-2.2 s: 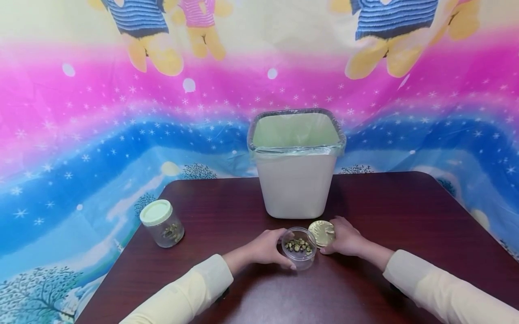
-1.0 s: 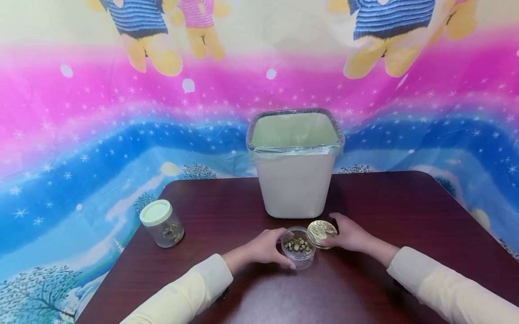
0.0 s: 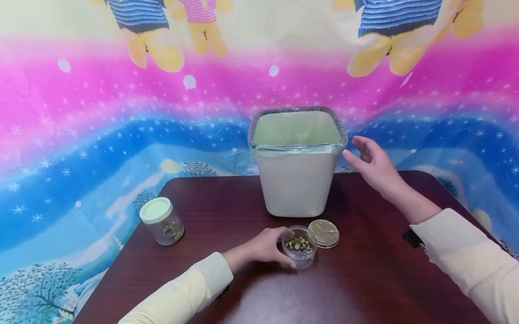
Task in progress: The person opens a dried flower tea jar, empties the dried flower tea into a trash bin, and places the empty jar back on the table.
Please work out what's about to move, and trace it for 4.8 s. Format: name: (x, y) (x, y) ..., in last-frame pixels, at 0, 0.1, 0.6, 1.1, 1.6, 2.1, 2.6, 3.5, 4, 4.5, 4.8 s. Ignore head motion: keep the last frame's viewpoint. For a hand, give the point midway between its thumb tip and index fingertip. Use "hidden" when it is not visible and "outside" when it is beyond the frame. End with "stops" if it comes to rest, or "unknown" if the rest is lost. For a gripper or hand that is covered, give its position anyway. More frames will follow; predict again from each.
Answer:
small clear plastic jar: (299, 247) (299, 247) (299, 246) (299, 246) (299, 247) (300, 247) (299, 248) (290, 228) (277, 218) (257, 203) (245, 190)
right hand: (354, 144) (353, 139) (349, 116) (341, 113) (340, 122) (340, 125) stops

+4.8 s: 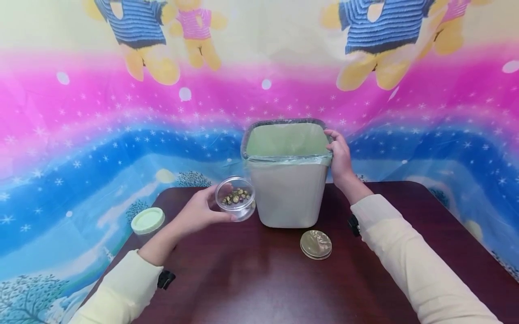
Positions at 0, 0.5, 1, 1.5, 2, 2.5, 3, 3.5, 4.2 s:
small clear plastic jar: (236, 199) (223, 176) (217, 159) (220, 144) (229, 131) (242, 122) (253, 122) (259, 126) (265, 127)
left hand: (237, 202) (224, 181) (217, 161) (222, 145) (229, 131) (241, 124) (251, 121) (256, 124) (263, 124)

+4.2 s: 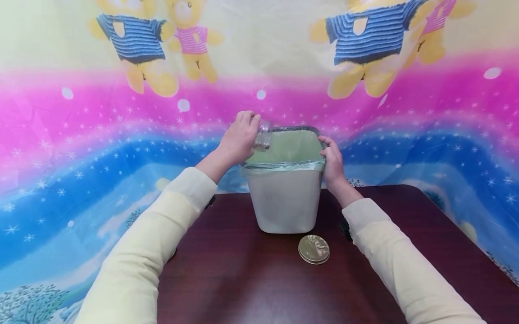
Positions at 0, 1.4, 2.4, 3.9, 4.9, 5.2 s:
small clear plastic jar: (260, 134) (265, 136) (269, 134) (272, 130) stops
left hand: (258, 131) (266, 133) (271, 130) (281, 133) stops

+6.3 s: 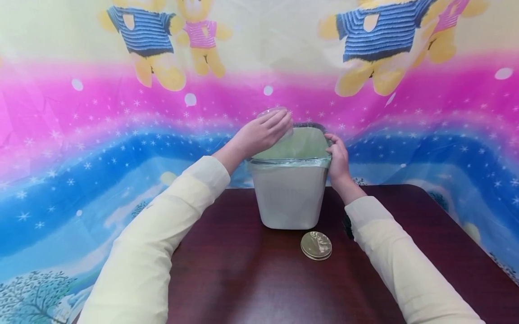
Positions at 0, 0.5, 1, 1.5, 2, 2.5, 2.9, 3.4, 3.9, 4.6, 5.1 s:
small clear plastic jar: (275, 123) (269, 121) (262, 117) (253, 117) (239, 121) (226, 133) (222, 144) (223, 164) (229, 184) (237, 208) (243, 224)
left hand: (284, 124) (277, 119) (264, 112) (251, 114) (239, 123) (228, 134) (224, 147) (225, 167) (230, 186) (238, 211) (244, 227)

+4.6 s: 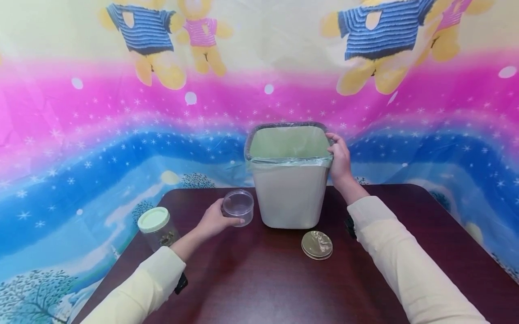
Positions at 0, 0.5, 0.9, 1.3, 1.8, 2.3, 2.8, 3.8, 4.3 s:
small clear plastic jar: (238, 208) (243, 224) (244, 227) stops
left hand: (239, 210) (244, 226) (245, 230) (247, 232) (249, 233) (248, 233) (250, 234) (230, 212) (211, 201)

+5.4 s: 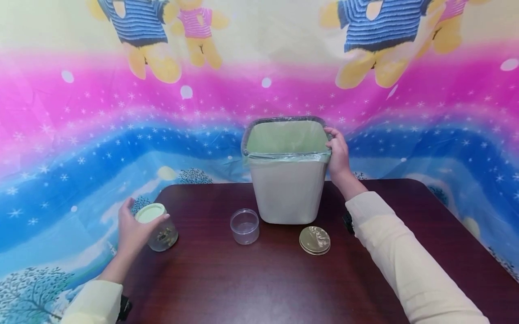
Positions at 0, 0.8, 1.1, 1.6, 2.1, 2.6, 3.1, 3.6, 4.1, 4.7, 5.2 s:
jar with pale green lid: (157, 228) (156, 227) (156, 227) (159, 227) (164, 228) (177, 230) (191, 233) (202, 237) (218, 242) (236, 245) (251, 248)
left hand: (149, 205) (153, 222) (152, 221) (155, 221) (161, 220) (175, 222) (190, 226) (202, 229) (219, 234) (239, 238) (256, 241)

